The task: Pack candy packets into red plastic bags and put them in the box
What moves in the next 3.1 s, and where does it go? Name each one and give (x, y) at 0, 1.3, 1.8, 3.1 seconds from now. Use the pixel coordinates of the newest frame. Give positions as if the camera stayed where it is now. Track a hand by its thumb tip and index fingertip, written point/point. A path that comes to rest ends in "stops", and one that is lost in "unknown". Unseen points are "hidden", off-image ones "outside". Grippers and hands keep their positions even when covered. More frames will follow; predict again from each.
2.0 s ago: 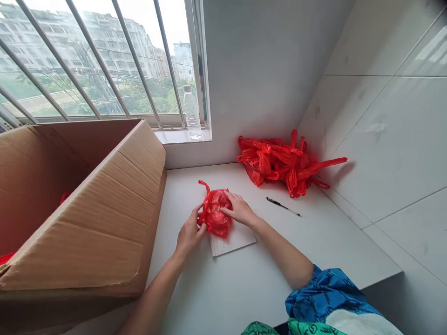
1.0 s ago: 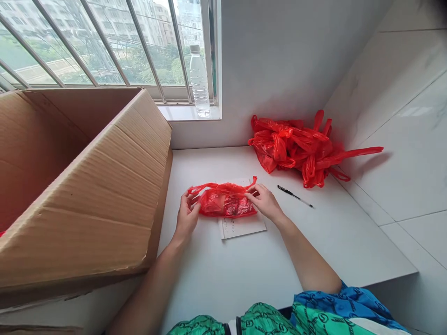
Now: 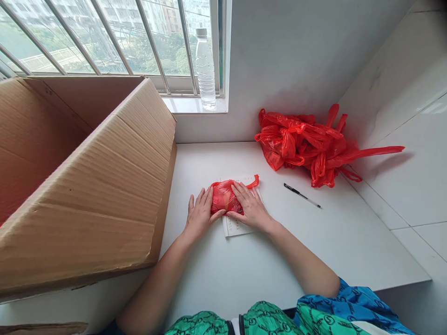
left hand: (223, 210)/(215, 187) (222, 206)/(224, 202) (213, 199)/(220, 194) unknown
right hand: (228, 213)/(231, 186) (247, 190)/(250, 196) (226, 232)/(218, 232) (233, 202)/(234, 185)

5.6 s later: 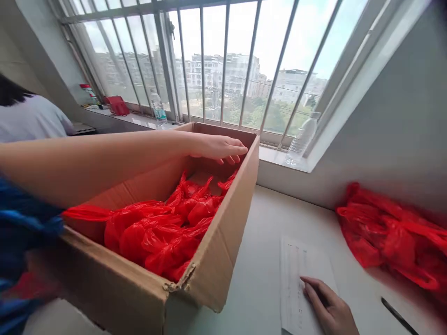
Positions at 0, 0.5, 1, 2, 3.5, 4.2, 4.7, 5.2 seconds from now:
red plastic bag of candy: hidden hidden outside (314, 274) (311, 272) (311, 273) (311, 273) (308, 272)
right hand: (303, 289)/(299, 281) (406, 238)/(392, 235) outside (354, 288)/(342, 283) (314, 286)/(313, 256) stops

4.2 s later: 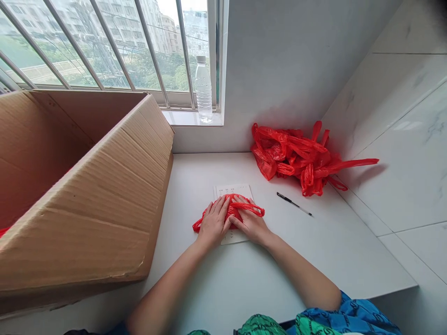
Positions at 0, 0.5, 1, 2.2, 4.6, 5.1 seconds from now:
red plastic bag of candy: (230, 210) (230, 210) (230, 210) (234, 258) hidden hidden
left hand: (231, 216)/(230, 199) (231, 216)/(230, 199) (230, 216)/(230, 199) (232, 238)/(228, 247) unknown

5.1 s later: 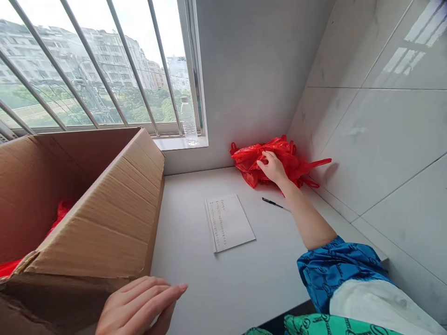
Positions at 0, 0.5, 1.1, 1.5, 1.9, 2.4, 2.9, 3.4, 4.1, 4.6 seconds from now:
plump red plastic bag of candy: (257, 160) (254, 152) (257, 178) (254, 185) (220, 221) (219, 215) (219, 230) (220, 234) stops
left hand: (171, 294)/(190, 290) (201, 254)/(210, 252) (204, 262)/(211, 260) (202, 261)/(208, 259) (211, 226)/(204, 209) (203, 214)/(209, 216) (209, 218)/(217, 217) (219, 224)/(222, 211) stops
right hand: (258, 162)/(260, 153) (269, 146)/(269, 137) (264, 170)/(267, 165) (260, 175)/(261, 175) (233, 208)/(236, 206) (242, 212)/(236, 204) (233, 220)/(232, 218) (225, 227)/(224, 207) stops

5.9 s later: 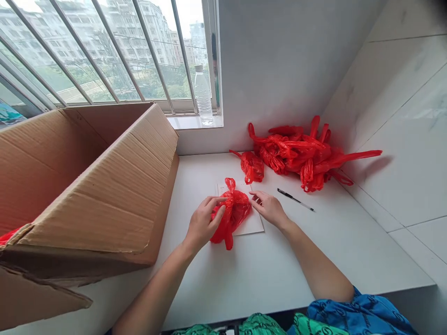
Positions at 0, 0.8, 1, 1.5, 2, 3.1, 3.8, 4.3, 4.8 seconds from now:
left hand: (222, 206)/(226, 201) (216, 197)/(226, 198) (218, 199)/(226, 199) (220, 200)/(228, 198) (224, 203)/(233, 201) (226, 209)/(230, 204) (221, 200)/(228, 207) (222, 202)/(228, 205) (226, 204)/(231, 200)
right hand: (250, 201)/(248, 194) (236, 205)/(230, 193) (239, 203)/(235, 195) (240, 207)/(236, 192) (242, 200)/(237, 193) (245, 200)/(241, 195) (234, 205)/(232, 197) (242, 198)/(234, 196) (236, 211)/(242, 185)

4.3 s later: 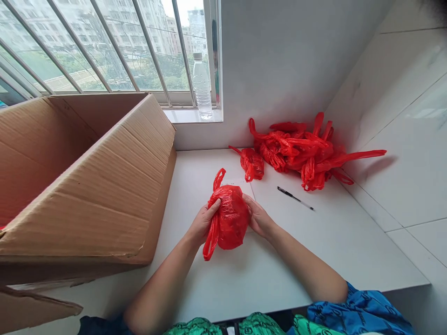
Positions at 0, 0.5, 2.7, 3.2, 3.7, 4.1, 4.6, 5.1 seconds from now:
plump red plastic bag of candy: (230, 217) (232, 207) (96, 155) stops
small red plastic bag of candy: (252, 164) (252, 164) (252, 164) (252, 164) (248, 162) (257, 168) (236, 199) (234, 205)
left hand: (221, 200)/(227, 204) (226, 203)/(231, 198) (95, 138)/(97, 145) unknown
right hand: (242, 196)/(233, 194) (236, 210)/(242, 184) unknown

